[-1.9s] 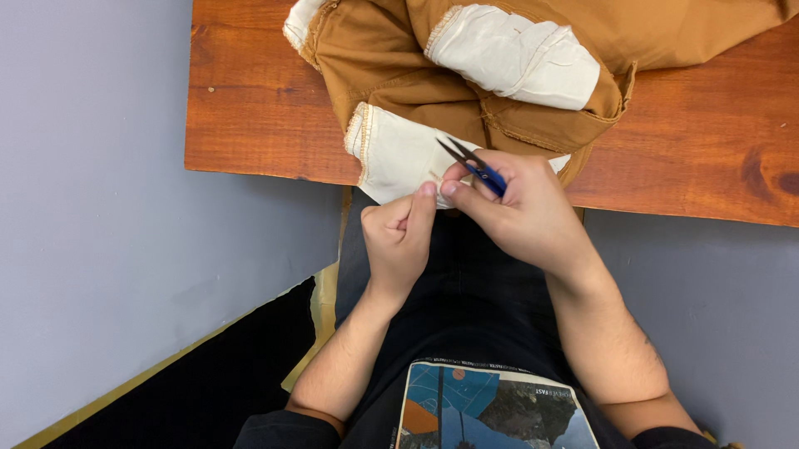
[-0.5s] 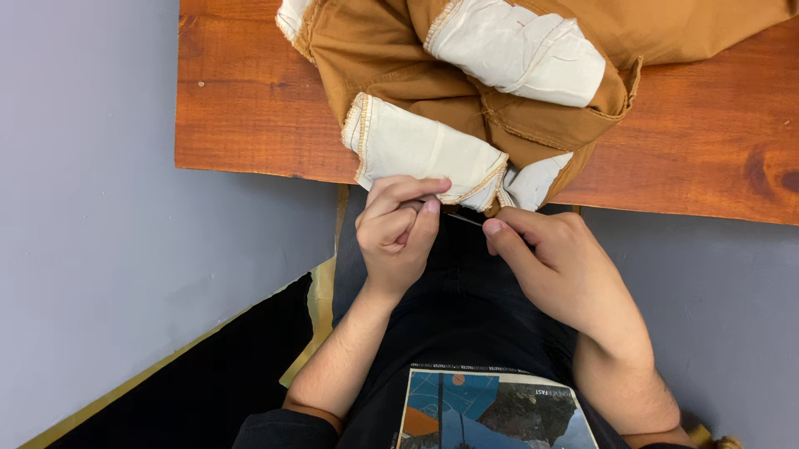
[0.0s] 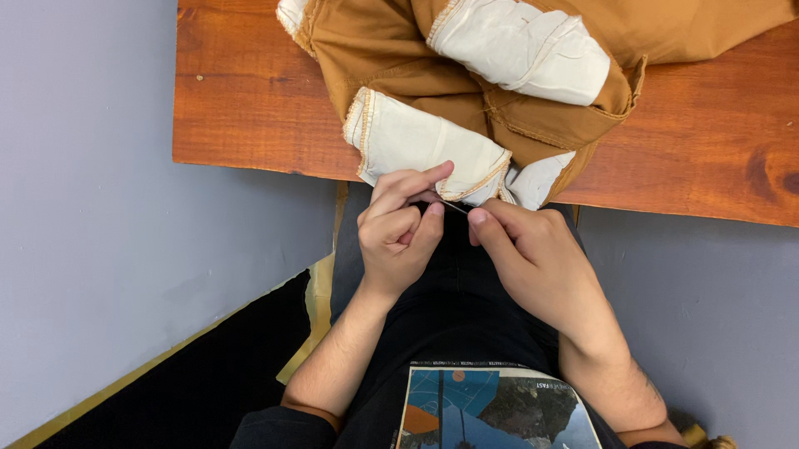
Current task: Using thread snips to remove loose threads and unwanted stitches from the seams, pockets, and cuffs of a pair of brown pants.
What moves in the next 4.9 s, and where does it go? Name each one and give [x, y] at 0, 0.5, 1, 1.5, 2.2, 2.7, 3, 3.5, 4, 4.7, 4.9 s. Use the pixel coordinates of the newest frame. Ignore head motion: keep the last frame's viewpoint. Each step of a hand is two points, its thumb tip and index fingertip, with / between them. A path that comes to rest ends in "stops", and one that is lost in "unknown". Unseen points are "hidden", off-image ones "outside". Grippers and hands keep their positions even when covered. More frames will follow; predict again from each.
blue thread snips: [463, 211] [464, 212] [458, 207] [452, 208] [451, 214] [511, 236] [534, 219] [605, 182] [621, 102] [584, 49] [607, 35]
brown pants with white pockets: [489, 97] [486, 99] [485, 99] [484, 100] [485, 98] [482, 99] [482, 99] [513, 97] [550, 51] [502, 80] [492, 82]
left hand: [440, 200]/[409, 247] [436, 197]/[414, 244] [438, 200]/[414, 244] [437, 201]/[414, 246] [427, 204]/[413, 245] [257, 224]/[204, 202] [319, 225]/[307, 200] [436, 43]/[458, 34] outside [533, 5]/[509, 29] [475, 109]/[462, 52]
right hand: [482, 208]/[481, 248] [485, 213]/[480, 251] [473, 208]/[470, 242] [471, 210]/[462, 241] [471, 217]/[464, 246] [526, 234]/[522, 271] [554, 224]/[522, 246] [548, 192]/[558, 185] [549, 95]/[553, 80] [494, 49]/[513, 41] [530, 33]/[532, 44]

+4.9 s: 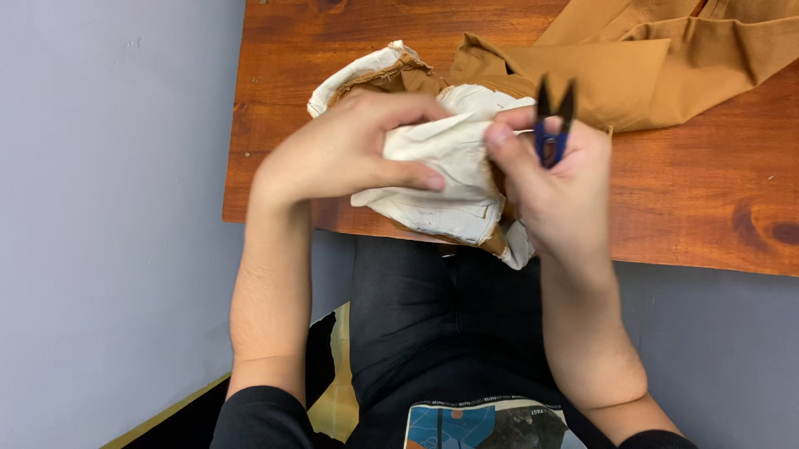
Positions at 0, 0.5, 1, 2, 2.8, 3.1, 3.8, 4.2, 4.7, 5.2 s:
blue thread snips: [552, 126] [577, 57] [612, 78] [602, 251] [591, 94] [596, 111] [570, 109] [564, 139] [552, 133] [596, 86]
brown pants with white pockets: [474, 156] [490, 146] [478, 148] [477, 156] [489, 140] [488, 139] [483, 142] [484, 157] [485, 154] [503, 148]
left hand: [449, 184]/[438, 143] [407, 40]/[381, 68] [395, 93]/[393, 51] [386, 251]/[367, 222] [447, 212]/[438, 211] [476, 162]/[487, 118] [442, 103]/[437, 103] [422, 85]/[435, 66] [494, 35]/[459, 58] [495, 156]/[501, 137]
right hand: [491, 126]/[496, 132] [559, 42]/[557, 91] [587, 70]/[573, 94] [556, 249]/[549, 253] [568, 97]/[571, 106] [551, 106]/[553, 138] [526, 126]/[556, 87] [536, 132]/[536, 113] [515, 125]/[533, 110] [531, 81]/[571, 131]

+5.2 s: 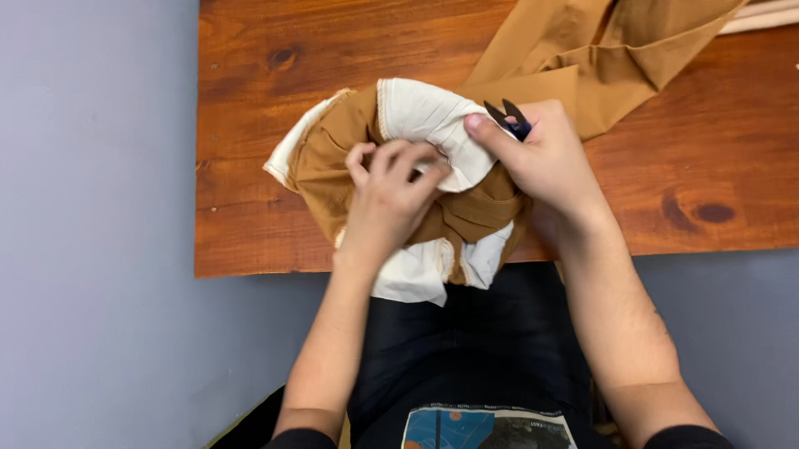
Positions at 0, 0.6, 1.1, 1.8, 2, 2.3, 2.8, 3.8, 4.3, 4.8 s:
blue thread snips: [512, 122] [533, 124] [476, 200] [595, 164] [580, 178] [584, 185] [481, 253] [540, 242] [492, 267] [487, 261]
left hand: [442, 188]/[444, 172] [394, 176]/[410, 167] [396, 160]/[406, 152] [426, 155]/[431, 102] [487, 167]/[488, 102] [473, 171]/[470, 160] [445, 215]/[445, 212] [458, 243]/[461, 246] [457, 249]/[454, 247] [456, 251]/[454, 252]
right hand: [459, 123]/[499, 162] [489, 106]/[542, 154] [482, 184]/[450, 178] [551, 148]/[549, 152] [540, 159]/[534, 167] [545, 167]/[542, 170] [491, 260]/[487, 298] [515, 242]/[509, 255] [501, 273]/[495, 298] [487, 258]/[483, 281]

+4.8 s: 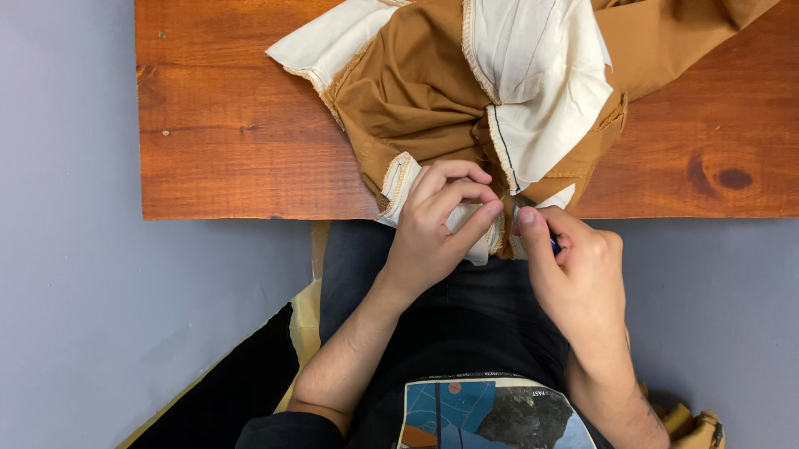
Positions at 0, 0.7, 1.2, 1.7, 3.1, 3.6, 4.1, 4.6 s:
blue thread snips: [527, 215] [528, 211] [534, 221] [536, 221] [545, 185] [619, 92] [535, 222] [543, 206]
left hand: [499, 200]/[494, 201] [502, 197]/[498, 202] [503, 200]/[498, 203] [503, 200]/[497, 205] [349, 235]/[359, 224] [509, 167]/[470, 189] [475, 182]/[478, 179] [485, 180]/[477, 169]
right hand: [529, 210]/[517, 237] [541, 207]/[522, 235] [532, 208]/[517, 238] [534, 208]/[520, 244] [579, 179]/[540, 136] [596, 83]/[602, 83] [551, 230]/[545, 262] [534, 192]/[535, 230]

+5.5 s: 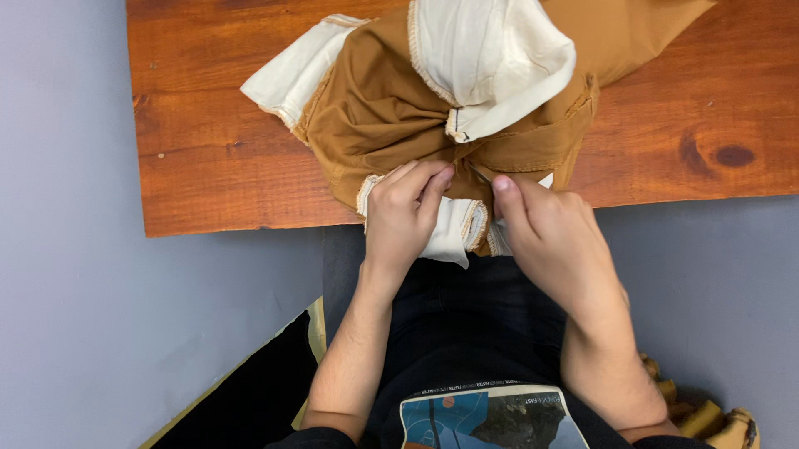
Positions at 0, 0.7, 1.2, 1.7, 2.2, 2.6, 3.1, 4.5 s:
blue thread snips: [489, 182] [461, 184] [466, 190] [463, 181] [468, 187] [508, 197] [523, 190] [509, 189]
left hand: [449, 171]/[449, 176] [443, 177]/[445, 178] [444, 188]/[449, 194] [445, 192]/[450, 197] [439, 183]/[447, 189] [427, 177]/[431, 177] [465, 160]/[439, 178] [452, 177]/[452, 179]
right hand: [501, 183]/[509, 221] [470, 170]/[473, 219] [471, 173]/[481, 222] [474, 175]/[477, 215] [475, 178]/[483, 219] [527, 185]/[514, 234] [546, 182]/[535, 235] [489, 165]/[500, 213]

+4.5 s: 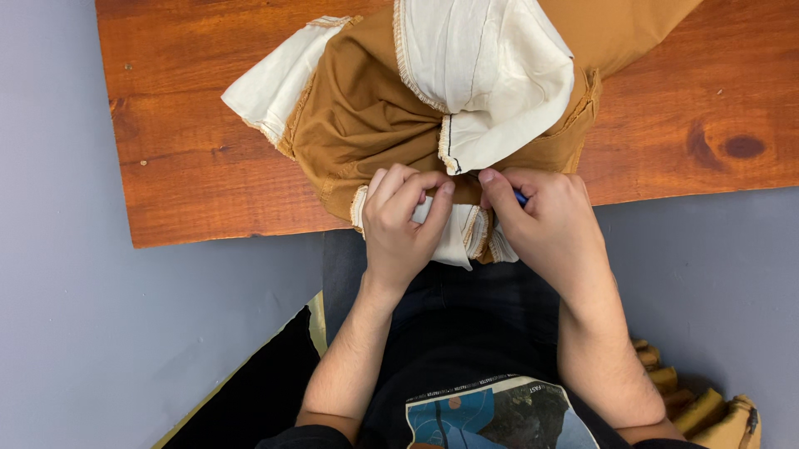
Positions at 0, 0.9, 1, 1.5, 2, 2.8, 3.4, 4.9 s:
blue thread snips: [509, 193] [505, 193] [503, 191] [507, 192] [511, 191] [500, 187] [566, 207] [501, 195]
left hand: [449, 182]/[448, 184] [455, 188]/[453, 190] [455, 188]/[453, 191] [456, 190]/[454, 194] [455, 191]/[452, 195] [455, 191]/[450, 196] [425, 181]/[416, 200] [448, 187]/[439, 202]
right hand: [487, 169]/[500, 218] [481, 173]/[489, 212] [481, 173]/[491, 213] [479, 173]/[499, 214] [476, 170]/[496, 212] [475, 175]/[482, 208] [585, 192]/[567, 236] [481, 183]/[504, 220]

